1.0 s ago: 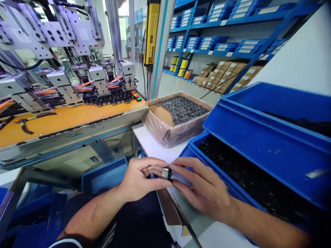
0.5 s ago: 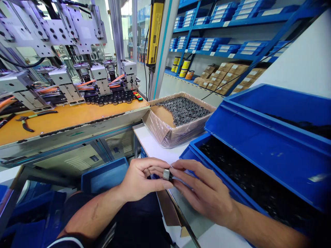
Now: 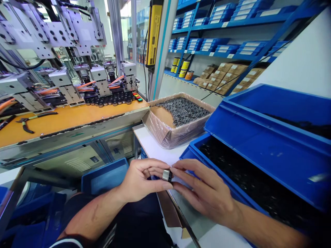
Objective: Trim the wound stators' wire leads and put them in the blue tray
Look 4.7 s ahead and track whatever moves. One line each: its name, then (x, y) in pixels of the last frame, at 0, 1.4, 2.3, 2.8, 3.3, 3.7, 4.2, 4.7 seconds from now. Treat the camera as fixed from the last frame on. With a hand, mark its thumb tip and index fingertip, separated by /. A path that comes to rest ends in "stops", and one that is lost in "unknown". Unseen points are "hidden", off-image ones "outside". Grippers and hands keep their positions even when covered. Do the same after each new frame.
silver stator core with black insert: (167, 176) (168, 179) (159, 173) (146, 160) (153, 163) (156, 169) (150, 169) (109, 183)
black plastic stator end cap: hidden hidden hidden hidden (181, 155) (160, 170) (155, 170) (114, 185)
left hand: (172, 192)/(170, 168) (173, 195)/(172, 171) (164, 183)/(165, 169) (158, 173)/(153, 155) (161, 175)/(160, 158) (163, 184)/(161, 163) (158, 187)/(153, 161) (116, 206)/(115, 173)
right hand: (174, 179)/(170, 170) (175, 185)/(171, 177) unknown

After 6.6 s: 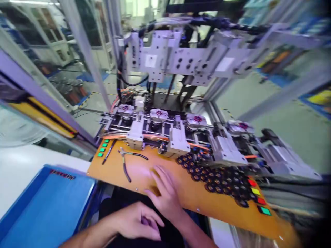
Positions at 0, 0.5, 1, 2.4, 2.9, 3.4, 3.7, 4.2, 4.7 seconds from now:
wire cutters with black and yellow handles: (126, 157) (126, 157) (145, 171) (147, 146) (142, 95) (132, 97) (134, 99) (134, 98) (150, 100)
left hand: (162, 241)/(166, 228) (115, 183)/(115, 180) (103, 157)/(100, 160) (130, 169)/(134, 157) (130, 169)/(129, 164) (130, 167)/(129, 164) (130, 168)/(129, 164) (129, 167)/(129, 164) (125, 167)/(127, 170)
right hand: (150, 189)/(152, 173) (129, 170)/(132, 156) (152, 181)/(147, 172) (165, 146)/(147, 144) (136, 91)/(136, 100) (125, 98)/(127, 99) (128, 100)/(130, 103) (127, 95)/(129, 103) unknown

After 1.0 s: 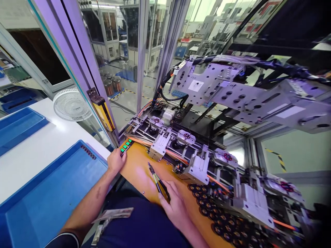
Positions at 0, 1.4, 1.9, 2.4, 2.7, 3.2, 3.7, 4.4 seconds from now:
wire cutters with black and yellow handles: (158, 181) (171, 164) (181, 119) (169, 116) (170, 118) (171, 117) (186, 124) (210, 136)
left hand: (125, 152)/(122, 154) (148, 174)/(153, 165) (144, 172)/(145, 168) (144, 171)/(145, 168) (144, 171)/(145, 168) (144, 171)/(145, 168) (141, 169)/(142, 172) (143, 170)/(142, 167)
right hand: (162, 193)/(159, 182) (189, 173)/(171, 162) (177, 116)/(173, 121) (163, 115)/(164, 116) (164, 117)/(165, 120) (165, 113)/(164, 119) unknown

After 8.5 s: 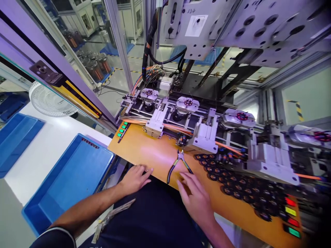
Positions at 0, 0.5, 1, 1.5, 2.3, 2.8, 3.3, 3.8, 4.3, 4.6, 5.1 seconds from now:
black marker pen: (124, 134) (124, 134) (124, 134) (124, 134) (124, 134) (124, 134) (124, 134) (124, 134) (124, 134) (122, 136) (134, 171)
copper-wound stator: (149, 93) (149, 93) (148, 94) (148, 94) (141, 146) stops
copper-wound stator: (188, 103) (188, 103) (186, 102) (185, 103) (150, 149) stops
copper-wound stator: (242, 116) (242, 116) (242, 116) (242, 116) (242, 116) (240, 115) (244, 117) (155, 151) (130, 158) stops
copper-wound stator: (321, 136) (321, 136) (321, 136) (321, 136) (321, 136) (319, 137) (316, 138) (262, 178) (153, 164) stops
left hand: (149, 180)/(152, 169) (130, 158)/(127, 161) (148, 100)/(149, 95) (150, 98)/(149, 94) (142, 151)/(143, 151) (246, 120)/(252, 111) (239, 124)/(242, 121) (156, 152)/(158, 149) (130, 155)/(128, 151) (123, 140)/(120, 142) (130, 188)/(131, 177)
right hand: (180, 182)/(178, 174) (199, 184)/(189, 174) (190, 109)/(188, 102) (182, 109)/(182, 105) (159, 157)/(155, 154) outside (314, 138)/(313, 134) (255, 180)/(250, 175) (159, 169)/(155, 164) (159, 179)/(155, 172) (135, 168)/(131, 162)

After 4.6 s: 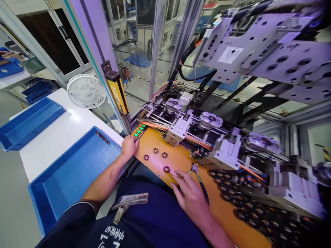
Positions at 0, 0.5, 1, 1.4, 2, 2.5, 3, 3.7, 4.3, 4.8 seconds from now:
black marker pen: (139, 136) (158, 167) (194, 222) (218, 225) (218, 215) (209, 209) (216, 217) (230, 233) (224, 225) (214, 214)
black pen cap: hidden hidden (163, 200) (154, 168) (147, 143) (150, 152) (149, 152) (151, 150) (153, 148) (156, 157)
copper-wound stator: (156, 150) (156, 150) (156, 150) (156, 150) (152, 147) (162, 167) (161, 166) (156, 154) (153, 147) (153, 147)
copper-wound stator: (164, 155) (164, 155) (164, 155) (164, 155) (164, 155) (164, 155) (164, 155) (165, 153) (165, 160) (168, 172)
left hand: (139, 140)/(136, 142) (153, 181)/(157, 171) (168, 212)/(160, 205) (152, 158)/(150, 159) (155, 152)/(149, 146) (162, 172)/(151, 158) (163, 169)/(150, 157) (163, 160)/(166, 155) (168, 166)/(154, 154) (169, 179)/(158, 162)
right hand: (175, 183)/(171, 176) (157, 165)/(154, 159) (172, 204)/(167, 202) (209, 224)/(204, 215) (206, 205)/(202, 199) (189, 194)/(188, 189) (192, 200)/(189, 197) (212, 215)/(208, 211) (201, 205)/(200, 200) (190, 196)/(191, 191)

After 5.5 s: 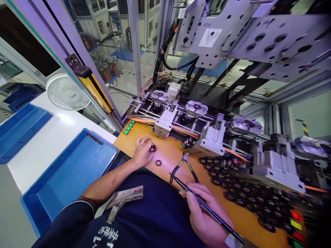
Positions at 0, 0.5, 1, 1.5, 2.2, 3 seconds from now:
black marker pen: (207, 208) (197, 202) (183, 193) (184, 194) (208, 213) (198, 206)
black pen cap: (140, 151) (131, 156) (132, 155) (134, 157) (149, 164) (149, 159)
copper-wound stator: hidden (138, 153) (146, 164) (148, 167) (139, 150) (139, 150)
copper-wound stator: (158, 163) (158, 163) (158, 163) (158, 163) (158, 163) (161, 172)
left hand: (154, 153)/(155, 150) (140, 158)/(134, 153) (146, 169)/(136, 158) (148, 175)/(138, 161) (156, 171)/(150, 165) (163, 178)/(151, 164)
right hand: (188, 192)/(186, 188) (182, 190)/(180, 186) (168, 183)/(166, 178) (168, 183)/(165, 179) (192, 202)/(191, 195) (182, 192)/(180, 189)

